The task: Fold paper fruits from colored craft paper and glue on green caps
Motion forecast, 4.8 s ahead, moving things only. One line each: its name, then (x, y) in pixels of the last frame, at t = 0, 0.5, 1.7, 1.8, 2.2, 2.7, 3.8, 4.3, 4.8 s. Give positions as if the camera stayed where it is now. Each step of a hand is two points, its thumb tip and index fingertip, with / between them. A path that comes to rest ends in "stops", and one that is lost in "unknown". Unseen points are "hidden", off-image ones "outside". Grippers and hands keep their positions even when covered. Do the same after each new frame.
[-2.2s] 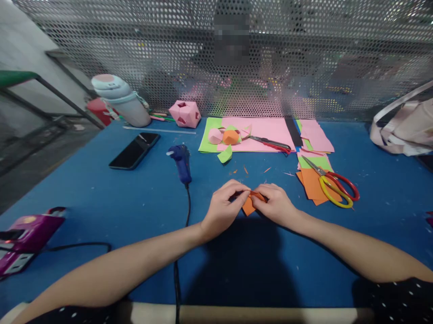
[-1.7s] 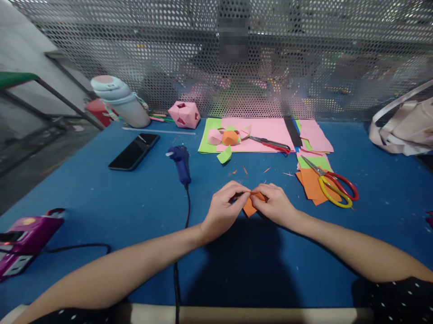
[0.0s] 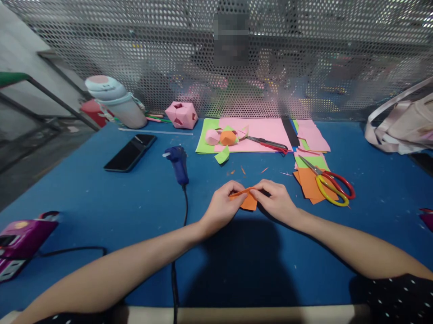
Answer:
left hand: (247, 193)/(245, 195) (249, 194)/(247, 195) (248, 198)/(249, 196) (247, 197)/(247, 196) (243, 196)/(241, 195) (243, 201)/(242, 198) (246, 189)/(251, 187) (246, 190)/(251, 183) (245, 188)/(248, 181)
right hand: (253, 190)/(251, 194) (255, 189)/(255, 194) (252, 194)/(254, 198) (252, 195)/(253, 198) (251, 197)/(252, 199) (249, 200)/(249, 202) (253, 190)/(251, 194) (259, 182)/(255, 189) (257, 184)/(255, 195)

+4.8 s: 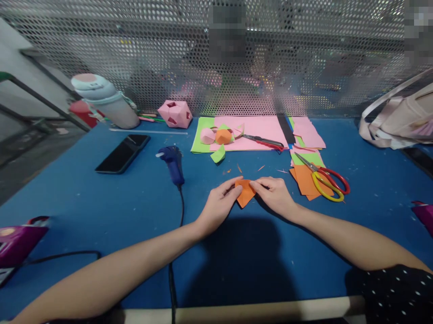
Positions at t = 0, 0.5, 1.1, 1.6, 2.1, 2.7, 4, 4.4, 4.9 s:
folded orange paper fruit: (245, 192) (250, 179) (256, 172) (257, 168) (255, 168) (250, 167) (246, 173) (243, 174) (246, 176)
green paper cap: (219, 155) (220, 154) (229, 163) (237, 167) (250, 180) (248, 178) (247, 182) (246, 185) (248, 188)
left hand: (241, 186)/(244, 179) (216, 161)/(222, 153) (224, 160)/(227, 159) (233, 165)/(232, 163) (247, 173)/(242, 176) (243, 173)/(237, 176) (244, 176)/(252, 174) (244, 180)/(250, 178) (248, 180)/(248, 181)
right hand: (253, 182)/(251, 193) (260, 171)/(258, 178) (265, 165)/(263, 172) (267, 164)/(265, 167) (262, 168)/(261, 171) (258, 172)/(258, 171) (259, 174)/(256, 176) (256, 178)/(254, 176) (255, 180)/(254, 186)

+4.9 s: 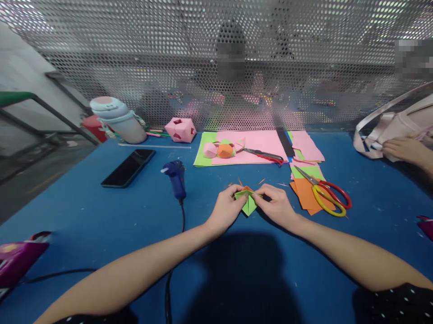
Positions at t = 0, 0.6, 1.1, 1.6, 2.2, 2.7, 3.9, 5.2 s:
right hand: (255, 195)/(254, 201) (258, 190)/(254, 194) (257, 191)/(253, 192) (258, 190)/(257, 193) (257, 192)/(255, 196) stops

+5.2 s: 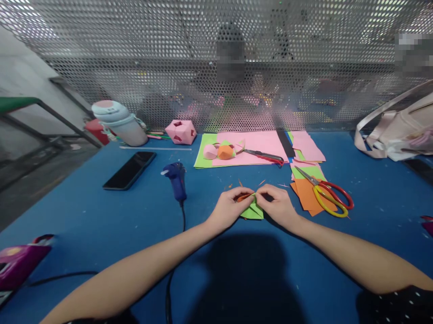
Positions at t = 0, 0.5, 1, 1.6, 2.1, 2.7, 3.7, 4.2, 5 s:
folded orange paper fruit: (244, 199) (244, 199) (243, 200) (246, 196) (244, 187) (252, 189) (256, 189) (257, 194) (257, 203)
green paper cap: (253, 209) (252, 207) (251, 207) (252, 204) (249, 198) (249, 202) (250, 198) (252, 202) (253, 205)
left hand: (254, 197)/(256, 196) (254, 197)/(257, 195) (253, 197)/(255, 195) (251, 194)/(253, 192) (248, 195)/(247, 188) (248, 191)/(253, 189) (247, 188)/(253, 188) (248, 189)/(255, 191) (250, 190)/(251, 196)
right hand: (259, 195)/(257, 200) (259, 195)/(258, 201) (258, 194)/(256, 199) (259, 192)/(255, 195) (255, 197)/(253, 189) (256, 194)/(257, 199) (256, 192)/(257, 195) (258, 191)/(255, 194) (256, 193)/(253, 195)

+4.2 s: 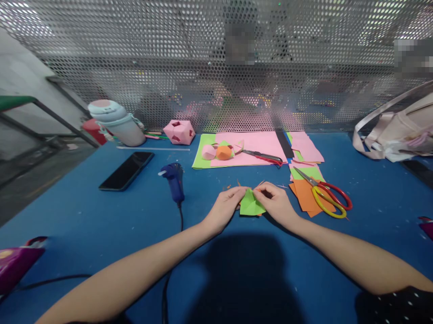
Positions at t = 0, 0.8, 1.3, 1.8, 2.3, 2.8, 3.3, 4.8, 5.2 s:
folded orange paper fruit: (255, 195) (256, 204) (257, 202) (258, 200) (258, 201) (253, 190) (249, 188) (243, 188) (252, 192)
green paper cap: (250, 203) (251, 206) (250, 207) (251, 212) (251, 213) (248, 200) (247, 199) (245, 197) (244, 195)
left hand: (247, 191)/(254, 192) (249, 191)/(249, 197) (249, 193)/(250, 197) (249, 196)/(250, 201) (249, 197)/(251, 200) (241, 189)/(242, 191) (248, 192)/(249, 189) (246, 192)/(245, 190) (246, 191)/(243, 188)

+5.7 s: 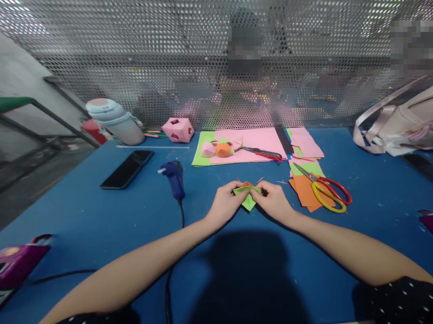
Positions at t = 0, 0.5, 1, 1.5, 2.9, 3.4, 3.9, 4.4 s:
folded orange paper fruit: (247, 186) (237, 188) (250, 193) (252, 195) (241, 202) (241, 199) (243, 199) (247, 198)
green paper cap: (248, 198) (242, 185) (248, 193) (248, 193) (244, 194) (242, 189) stops
left hand: (249, 191)/(249, 190) (244, 186)/(240, 183) (248, 190)/(246, 186) (249, 189)/(249, 188) (245, 192)/(242, 189) (241, 191)/(238, 187) (244, 189)/(241, 187) (244, 193)/(240, 191)

